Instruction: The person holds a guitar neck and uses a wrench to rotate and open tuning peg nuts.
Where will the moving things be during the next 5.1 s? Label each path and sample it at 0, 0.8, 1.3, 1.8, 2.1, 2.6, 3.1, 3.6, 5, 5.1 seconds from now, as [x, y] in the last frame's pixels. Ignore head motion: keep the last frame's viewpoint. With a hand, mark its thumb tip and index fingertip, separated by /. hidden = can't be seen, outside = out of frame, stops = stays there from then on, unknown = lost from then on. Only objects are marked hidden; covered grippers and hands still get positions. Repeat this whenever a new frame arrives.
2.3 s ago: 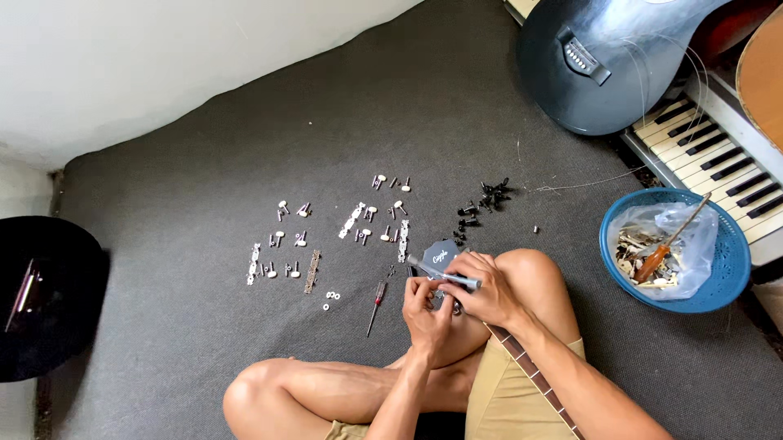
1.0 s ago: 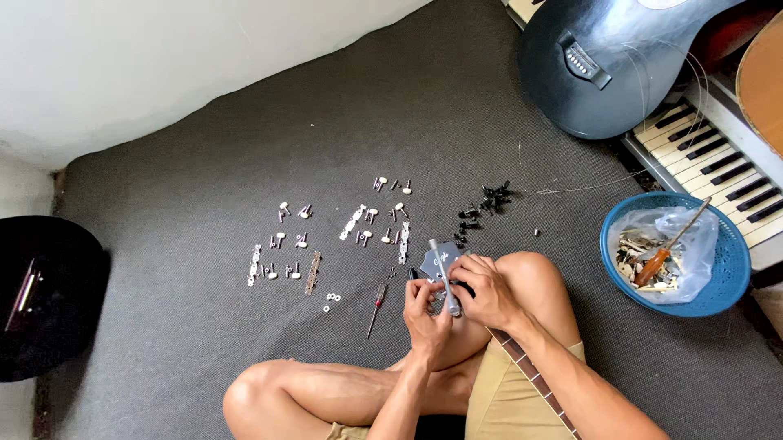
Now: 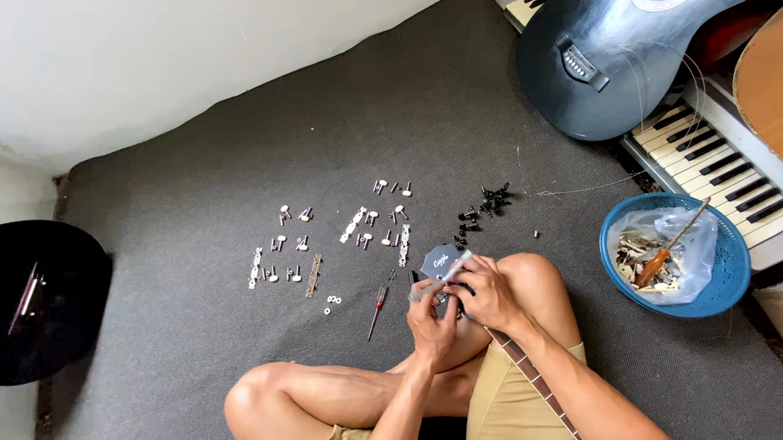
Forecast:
silver Y-shaped socket wrench: [443, 280] [429, 273] [409, 264] [395, 289] [398, 287] [399, 287] [399, 287] [401, 289] [426, 258] [428, 259]
small metal tuning peg nut: hidden hidden hidden hidden hidden [454, 270] [454, 272] hidden [541, 238] [541, 238]
left hand: [451, 296]/[444, 290] [447, 283]/[444, 283] [424, 274]/[427, 277] [407, 298]/[410, 298] [411, 298]/[413, 299] [412, 298]/[414, 298] [413, 298]/[414, 298] [413, 302]/[415, 300] [431, 275]/[435, 268] [430, 277]/[434, 270]
right hand: [446, 288]/[452, 287] [471, 278]/[456, 275] [455, 293]/[453, 286] [447, 290]/[448, 287] [446, 286]/[447, 283] [457, 271]/[456, 264] [457, 273]/[457, 263] [539, 223]/[538, 224] [457, 253]/[450, 249] [457, 253]/[449, 250]

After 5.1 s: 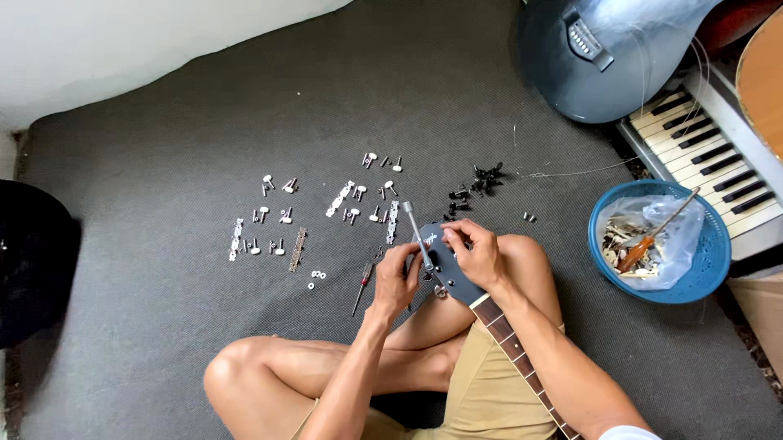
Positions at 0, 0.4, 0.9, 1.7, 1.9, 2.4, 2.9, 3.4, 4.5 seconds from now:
silver Y-shaped socket wrench: [418, 237] [419, 240] [417, 243] [417, 243] [416, 241] [417, 244] [403, 255] [410, 245] [401, 248]
guitar neck with black headstock: [497, 325] [496, 325] [492, 328] [483, 329] [488, 330] [491, 336] [485, 336] [501, 321] [500, 319]
left hand: [420, 256]/[425, 249] [421, 256]/[424, 253] [414, 258]/[421, 255] [422, 260]/[419, 263] [422, 264]/[414, 267] [415, 259]/[419, 262] [416, 266]/[415, 266] [427, 263]/[426, 251] [423, 260]/[425, 253]
right hand: [448, 232]/[441, 229] [437, 242]/[431, 237] [421, 252]/[421, 250] [419, 254]/[419, 237] [409, 256]/[410, 249] [415, 256]/[414, 250] [411, 263]/[407, 258] [426, 249]/[421, 240] [414, 254]/[420, 256]

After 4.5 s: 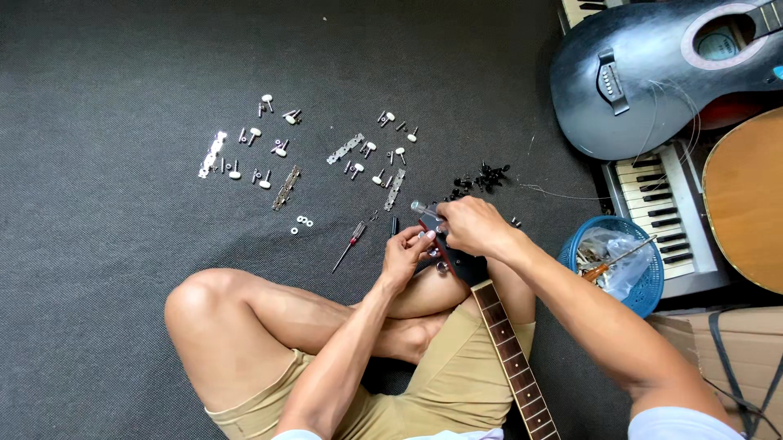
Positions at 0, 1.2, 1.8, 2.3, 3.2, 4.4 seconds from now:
silver Y-shaped socket wrench: [433, 215] [439, 208] [429, 217] [426, 222] [443, 233] [450, 217]
right hand: [447, 224]/[450, 228] [439, 227]/[445, 243] [438, 228]/[448, 236] [435, 234]/[452, 232] [463, 228]/[422, 202] [447, 221]/[453, 219]

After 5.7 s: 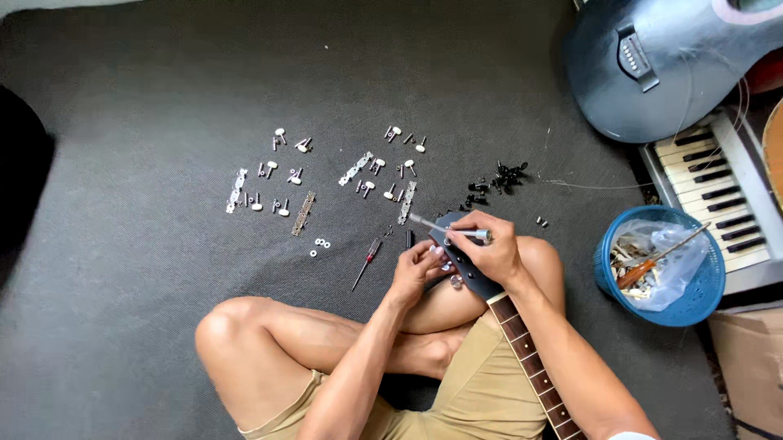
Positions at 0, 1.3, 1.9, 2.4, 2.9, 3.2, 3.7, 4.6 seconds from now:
right hand: [450, 233]/[449, 228] [447, 234]/[456, 242] [441, 239]/[450, 257] [445, 240]/[454, 248] [442, 240]/[450, 244] [441, 239]/[449, 247] [446, 243]/[453, 249] [434, 243]/[446, 247]

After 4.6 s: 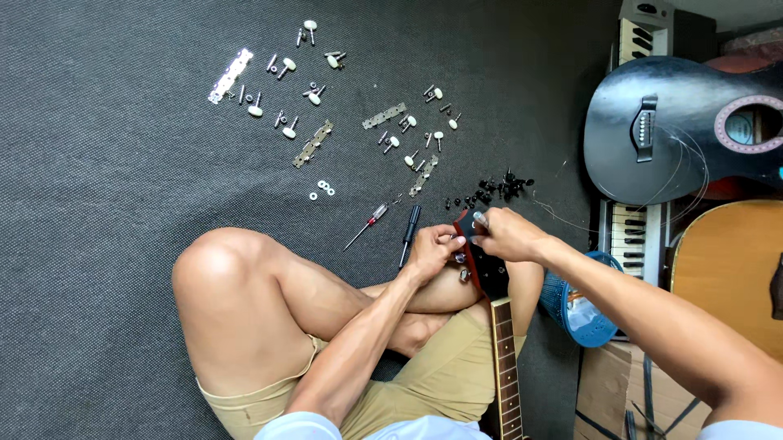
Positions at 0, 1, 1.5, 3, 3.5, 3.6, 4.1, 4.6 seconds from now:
silver Y-shaped socket wrench: [481, 222] [506, 224] [497, 224] [485, 232] [486, 231] [483, 231] [480, 233] [484, 238]
right hand: [476, 237]/[488, 245] [505, 239]/[514, 241] [498, 240]/[501, 240] [491, 237]/[492, 238] [491, 240]/[502, 246] [487, 239]/[501, 246] [484, 238]/[494, 243] [490, 241]/[494, 244]

